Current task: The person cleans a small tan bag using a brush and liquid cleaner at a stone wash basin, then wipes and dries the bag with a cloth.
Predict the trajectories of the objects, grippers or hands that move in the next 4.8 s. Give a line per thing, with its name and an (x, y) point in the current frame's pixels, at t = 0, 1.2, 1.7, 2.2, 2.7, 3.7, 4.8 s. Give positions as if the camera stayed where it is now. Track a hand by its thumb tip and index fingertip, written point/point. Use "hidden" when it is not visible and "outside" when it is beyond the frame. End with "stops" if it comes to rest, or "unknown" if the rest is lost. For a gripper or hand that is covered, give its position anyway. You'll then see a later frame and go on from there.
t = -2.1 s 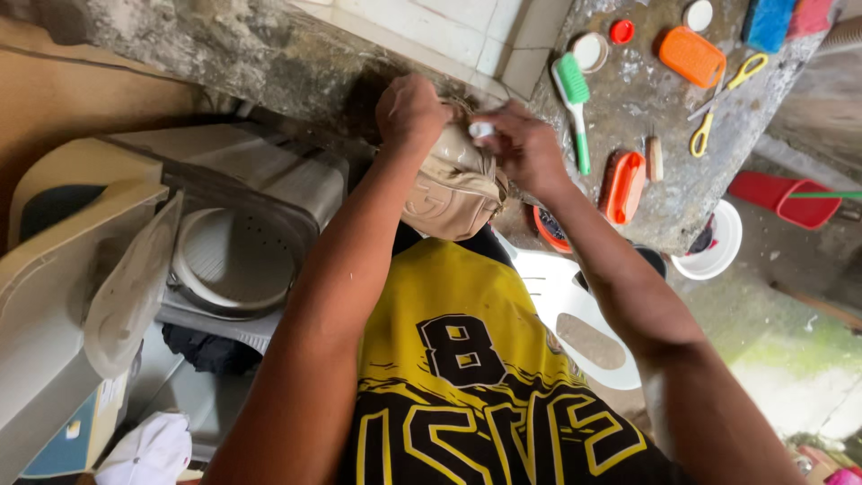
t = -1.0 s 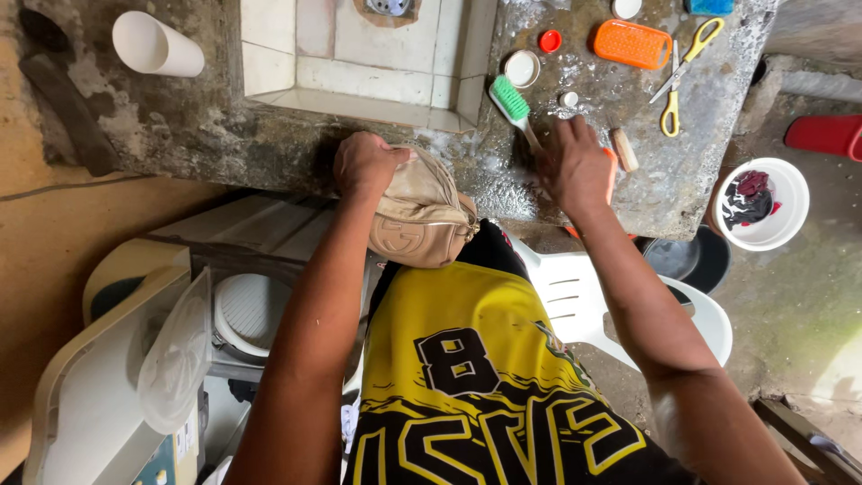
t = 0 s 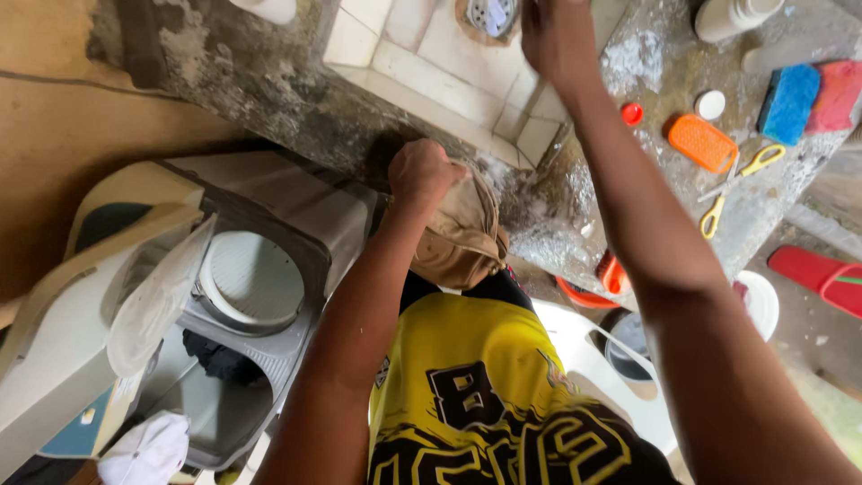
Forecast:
small tan leather bag: (458, 232) (456, 245) (449, 255) (446, 251) (453, 245) (454, 246) (430, 218)
green and white handled brush: hidden (485, 239) (465, 237) (455, 227) (482, 239) (486, 216) (452, 173)
left hand: (468, 173)/(444, 173) (471, 184)/(433, 174) (477, 193)/(437, 175) (476, 190)/(437, 171) (471, 193)/(432, 177) (460, 185)/(449, 181) (484, 223)/(462, 202)
right hand: (526, 39)/outside (510, 263)/(477, 229) (489, 267)/(466, 227) (467, 246)/(446, 214) (492, 263)/(469, 232) (500, 243)/(484, 202) (491, 183)/(451, 177)

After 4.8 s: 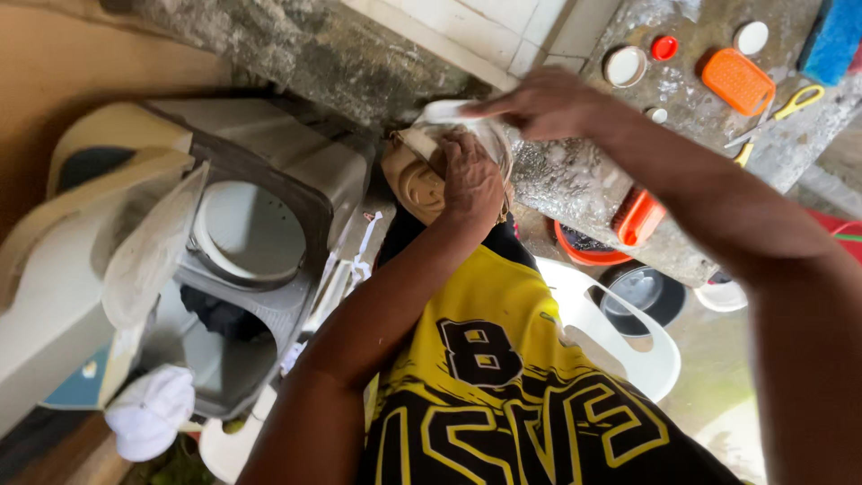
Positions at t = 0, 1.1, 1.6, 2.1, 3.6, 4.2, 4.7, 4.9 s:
small tan leather bag: (438, 164) (465, 167) (473, 168) (464, 173) (461, 181) (462, 177) (470, 176) (466, 186)
green and white handled brush: (469, 110) (543, 193) (548, 195) (524, 200) (495, 171) (504, 152) (539, 174) (515, 153)
left hand: (495, 172)/(473, 149) (473, 160)/(469, 139) (469, 171)/(472, 127) (470, 112)/(465, 104) (478, 114)/(459, 96) (478, 110)/(457, 93) (483, 109)/(461, 95) (480, 117)/(460, 104)
right hand: (507, 127)/(464, 118) (553, 215)/(538, 177) (561, 226)/(538, 190) (543, 229)/(517, 188) (507, 202)/(492, 164) (527, 190)/(507, 151) (547, 200)/(538, 159) (521, 181)/(520, 141)

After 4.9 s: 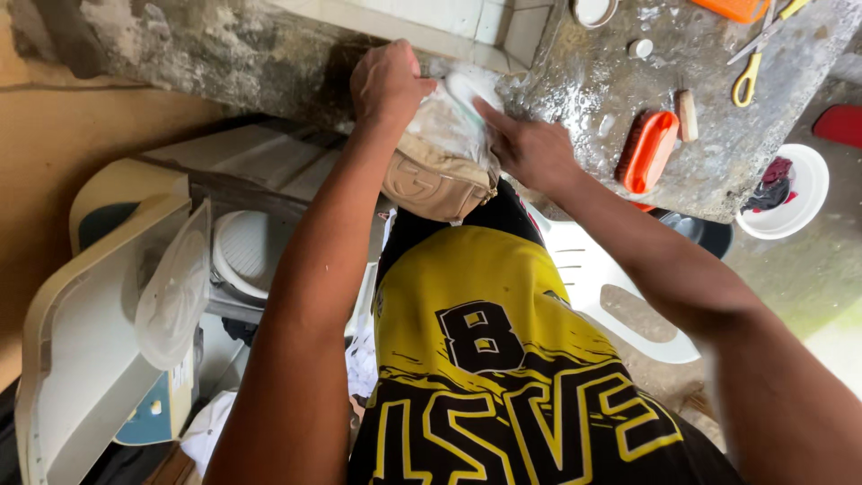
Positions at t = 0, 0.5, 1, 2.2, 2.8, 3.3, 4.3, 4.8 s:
small tan leather bag: (439, 156) (438, 151) (397, 185) (431, 147) (433, 165) (401, 192) (306, 62) (283, 1)
green and white handled brush: (478, 108) (468, 72) (412, 140) (481, 109) (447, 129) (362, 109) outside outside
left hand: (434, 81)/(410, 72) (419, 89)/(414, 74) (378, 179)/(374, 168) (415, 82)/(409, 50) (396, 110)/(391, 82) (341, 131)/(339, 113) (274, 75)/(281, 60) (262, 25)/(254, 20)
right hand: (492, 137)/(480, 93) (455, 133)/(468, 76) (427, 183)/(426, 185) (506, 141)/(489, 108) (469, 153)/(451, 114) (410, 139)/(402, 121) outside outside

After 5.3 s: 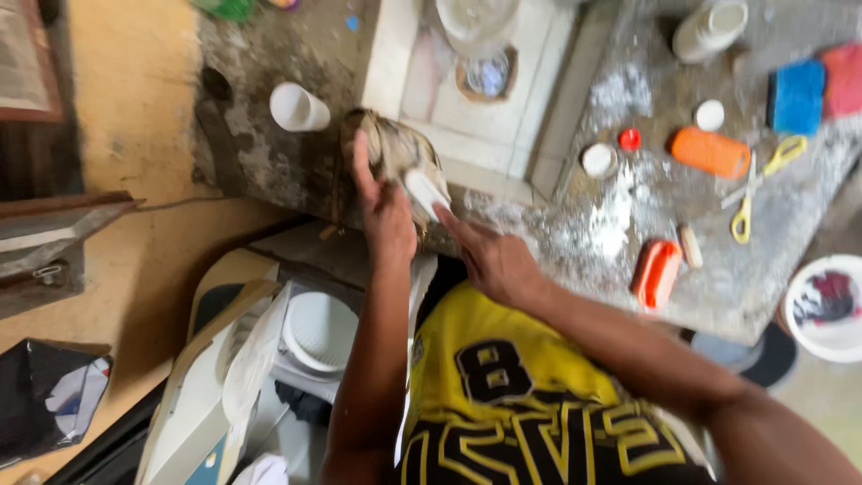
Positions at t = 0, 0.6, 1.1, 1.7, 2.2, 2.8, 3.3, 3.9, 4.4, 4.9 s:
small tan leather bag: (399, 164) (390, 162) (396, 168) (391, 177) (397, 195) (449, 223) (454, 206) (456, 198) (459, 186) (461, 162)
green and white handled brush: (435, 205) (414, 161) (447, 208) (393, 170) (469, 162) (434, 144) (493, 152) (512, 169) (481, 234) (455, 150)
left hand: (404, 176)/(369, 139) (397, 189)/(352, 135) (394, 187)/(346, 137) (395, 200)/(337, 153) (391, 230)/(332, 177) (434, 230)/(416, 193) (438, 221)/(429, 210) (423, 196)/(418, 190) (423, 179)/(433, 166) (424, 172)/(438, 162)
right hand: (460, 233)/(436, 182) (444, 215)/(423, 161) (471, 242)/(446, 198) (433, 222)/(411, 183) (459, 216)/(478, 166) (456, 206)/(440, 166) (477, 200)/(482, 206) (479, 228)/(498, 220) (501, 270)/(485, 220) (477, 224)/(471, 171)

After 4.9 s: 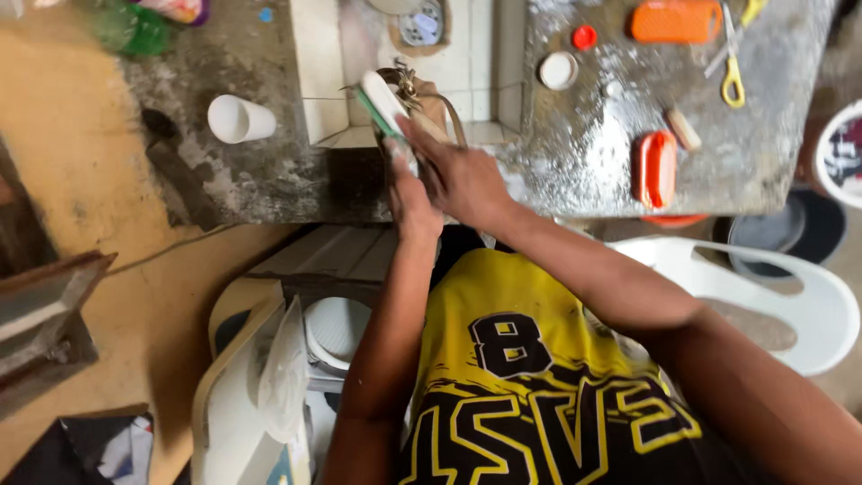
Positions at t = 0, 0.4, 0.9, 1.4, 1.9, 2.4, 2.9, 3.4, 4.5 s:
small tan leather bag: (420, 128) (419, 132) (432, 153) (434, 156) (434, 149) (431, 162) (448, 158) (454, 152) (366, 206)
green and white handled brush: (395, 117) (397, 121) (449, 208) (443, 194) (401, 131) (423, 117) (468, 45) (465, 192) (443, 133)
left hand: (383, 148)/(399, 135) (368, 145)/(396, 127) (357, 152)/(389, 132) (387, 150)/(411, 132) (367, 151)/(414, 128) (367, 154)/(411, 129) (444, 162)/(425, 144) (414, 157)/(413, 137) (324, 219)/(306, 196)
right hand: (441, 189)/(416, 135) (440, 194)/(422, 143) (466, 237)/(444, 195) (461, 216)/(438, 175) (444, 186)/(427, 139) (457, 173)/(437, 122) (480, 115)/(478, 61) (492, 226)/(473, 185) (446, 189)/(445, 141)

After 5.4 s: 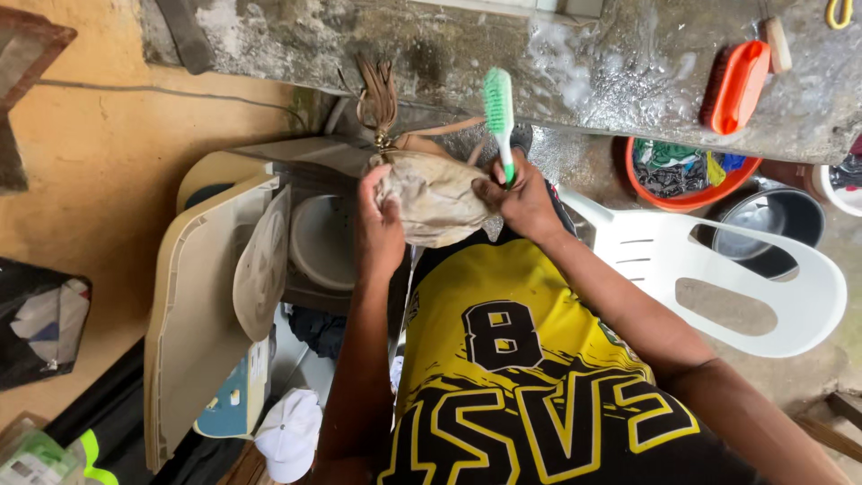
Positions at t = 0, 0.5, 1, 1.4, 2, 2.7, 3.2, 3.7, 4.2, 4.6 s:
small tan leather bag: (434, 193) (487, 182) (491, 139) (477, 157) (481, 64) (461, 73) (479, 52) (435, 59) (422, 68) (437, 73)
green and white handled brush: (501, 125) (544, 88) (551, 29) (580, 76) outside outside outside stops
left hand: (390, 197)/(383, 169) (450, 193)/(449, 130) (454, 104)/(450, 78) (462, 159)/(450, 129) (442, 75)/(423, 35) (427, 57)/(415, 53) (426, 43)/(423, 43) (338, 49)/(364, 4) (347, 53)/(309, 28) (392, 99)/(377, 69)
right hand: (478, 186)/(503, 183) (523, 157)/(543, 144) (559, 68)/(565, 77) (577, 109)/(572, 121) (532, 66)/(541, 26) (616, 23)/(643, 13) (522, 67)/(526, 60) (544, 36)/(529, 11) (509, 26)/(495, 18) (495, 55)/(501, 33)

